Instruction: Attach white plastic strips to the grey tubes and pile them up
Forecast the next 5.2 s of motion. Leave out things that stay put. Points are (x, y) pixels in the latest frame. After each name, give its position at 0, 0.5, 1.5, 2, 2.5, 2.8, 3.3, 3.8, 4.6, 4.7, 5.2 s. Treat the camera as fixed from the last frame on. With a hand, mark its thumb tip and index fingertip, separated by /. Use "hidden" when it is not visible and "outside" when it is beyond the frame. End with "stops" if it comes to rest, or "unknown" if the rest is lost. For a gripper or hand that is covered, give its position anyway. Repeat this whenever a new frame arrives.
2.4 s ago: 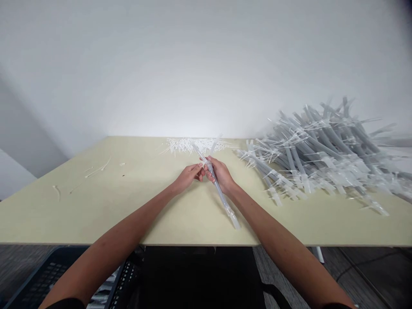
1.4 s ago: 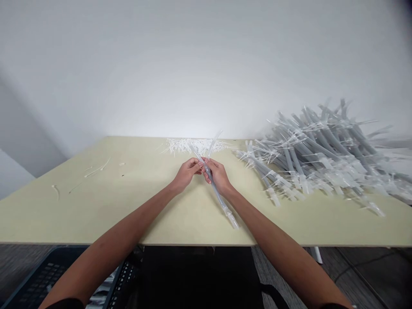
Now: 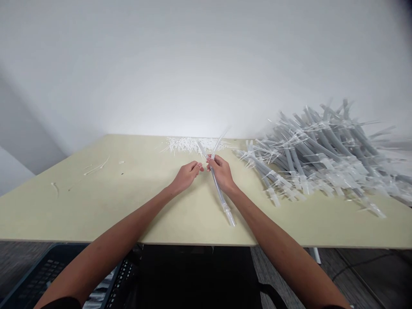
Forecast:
white zip tie: (205, 166) (204, 164) (199, 166) (195, 162) hidden hidden hidden hidden hidden hidden hidden
white zip tie: hidden hidden hidden hidden hidden hidden (178, 159) (177, 162) (197, 164) (199, 164) (202, 164)
left hand: (201, 164)/(202, 173) (203, 164)/(203, 167) (199, 163)/(196, 170) (183, 162)/(181, 160) (182, 165)/(181, 164) (178, 162)/(180, 160) (172, 165)/(182, 162) (175, 164)/(177, 164) (194, 163)/(195, 168) stops
right hand: (210, 158)/(207, 159) (207, 161)/(203, 161) (200, 165)/(196, 164) (207, 160)/(203, 162) (209, 161)/(205, 161) (211, 162)/(204, 160) (212, 164)/(205, 162) (210, 163)/(207, 161) (214, 156)/(211, 161) (216, 154)/(210, 160) (213, 155)/(204, 162)

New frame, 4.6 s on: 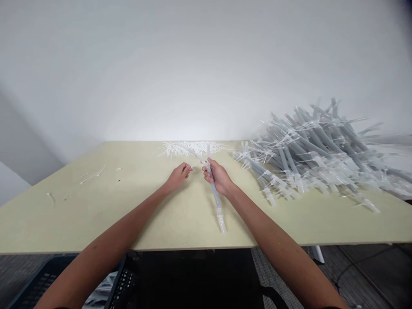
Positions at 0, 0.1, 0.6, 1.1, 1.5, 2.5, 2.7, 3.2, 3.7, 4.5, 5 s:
left hand: (189, 167)/(191, 171) (191, 168)/(193, 173) (192, 168)/(193, 172) (192, 167)/(193, 173) (194, 169)/(195, 173) (197, 169)/(199, 174) (198, 169)/(199, 174) (196, 168)/(196, 174) stops
right hand: (208, 159)/(206, 164) (210, 157)/(205, 163) (207, 158)/(199, 165) (212, 157)/(200, 164) (208, 157)/(198, 165) (201, 164)/(204, 171) (199, 165)/(202, 169) (202, 163)/(201, 170) (201, 164)/(201, 171) (201, 165)/(200, 171) (201, 164)/(199, 168)

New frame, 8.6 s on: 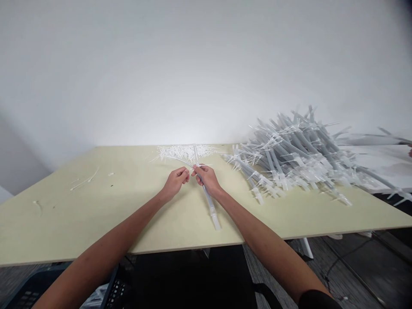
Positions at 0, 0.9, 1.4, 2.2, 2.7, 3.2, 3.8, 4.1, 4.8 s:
left hand: (188, 171)/(188, 179) (190, 174)/(189, 183) (189, 169)/(190, 174) (190, 169)/(192, 172) (190, 171)/(189, 183) (192, 172)/(191, 185) (190, 169)/(189, 175) stops
right hand: (194, 167)/(194, 171) (194, 168)/(194, 167) (197, 166)/(192, 162) (196, 166)/(190, 164) (196, 163)/(194, 171) (194, 165)/(194, 176) (193, 169)/(191, 176) (191, 170)/(187, 172) (190, 171)/(188, 175)

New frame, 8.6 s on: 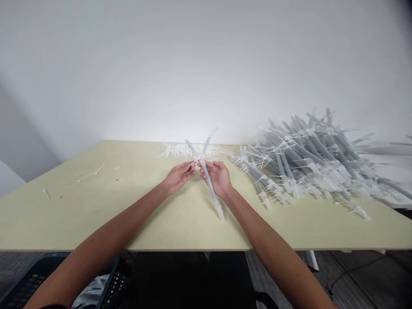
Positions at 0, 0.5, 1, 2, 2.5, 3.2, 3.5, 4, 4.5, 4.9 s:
left hand: (191, 166)/(196, 162) (193, 168)/(196, 164) (196, 170)/(197, 170) (196, 170)/(197, 173) (197, 170)/(197, 173) (194, 168)/(193, 173) stops
right hand: (213, 162)/(204, 163) (208, 159)/(202, 163) (204, 163)/(202, 166) (201, 165)/(202, 167) (207, 161)/(201, 169) (200, 166)/(201, 162) (198, 168)/(201, 162) (200, 166)/(202, 164) stops

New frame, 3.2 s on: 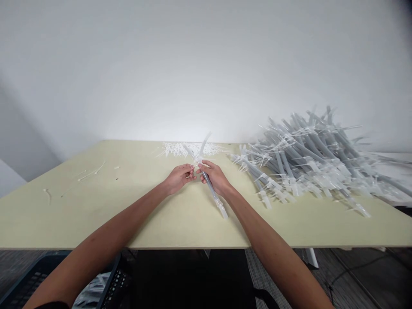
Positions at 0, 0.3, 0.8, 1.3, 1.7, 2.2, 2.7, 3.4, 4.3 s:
grey Y-shaped tube assembly: (208, 180) (209, 181) (210, 182) (210, 182) (212, 183) (210, 182) (209, 182) (210, 180) (201, 187)
left hand: (193, 167)/(192, 172) (194, 168)/(194, 172) (196, 168)/(195, 172) (195, 168)/(194, 172) (195, 170)/(193, 173) (197, 169)/(194, 173) (196, 169)/(191, 174) (190, 162)/(199, 173) (201, 170)/(206, 176)
right hand: (199, 165)/(200, 161) (198, 167)/(200, 161) (199, 165)/(201, 163) (201, 165)/(202, 163) (201, 165)/(202, 164) (198, 165)/(198, 170) (200, 165)/(199, 170) (207, 160)/(201, 164) (202, 163)/(203, 171)

